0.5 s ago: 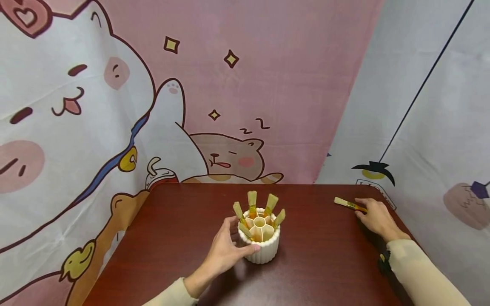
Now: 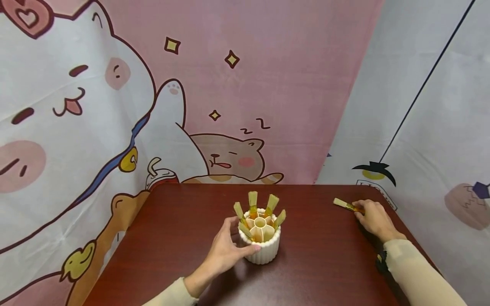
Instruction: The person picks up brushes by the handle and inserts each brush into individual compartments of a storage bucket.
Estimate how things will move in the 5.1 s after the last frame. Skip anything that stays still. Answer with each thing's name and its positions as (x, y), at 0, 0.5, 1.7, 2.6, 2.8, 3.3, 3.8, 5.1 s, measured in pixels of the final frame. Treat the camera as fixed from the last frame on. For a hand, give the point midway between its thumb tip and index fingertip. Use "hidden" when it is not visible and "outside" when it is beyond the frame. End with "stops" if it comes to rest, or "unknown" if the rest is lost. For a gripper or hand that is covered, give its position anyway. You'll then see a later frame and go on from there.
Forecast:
small paintbrush with yellow handle: (354, 208) (351, 211) (338, 211) (319, 213) (315, 216) (307, 219) (296, 221) (262, 226)
right hand: (361, 210) (355, 211) (343, 213) (325, 214) (322, 214) (315, 217) (306, 219) (279, 227)

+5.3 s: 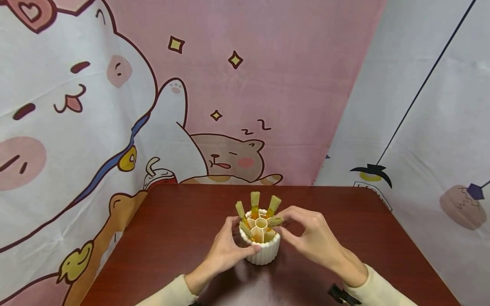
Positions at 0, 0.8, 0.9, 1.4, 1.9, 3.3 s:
small paintbrush with yellow handle: (272, 225) (270, 231) (269, 232) (269, 235) stops
right hand: (280, 228) (277, 233) (277, 233) (277, 237) stops

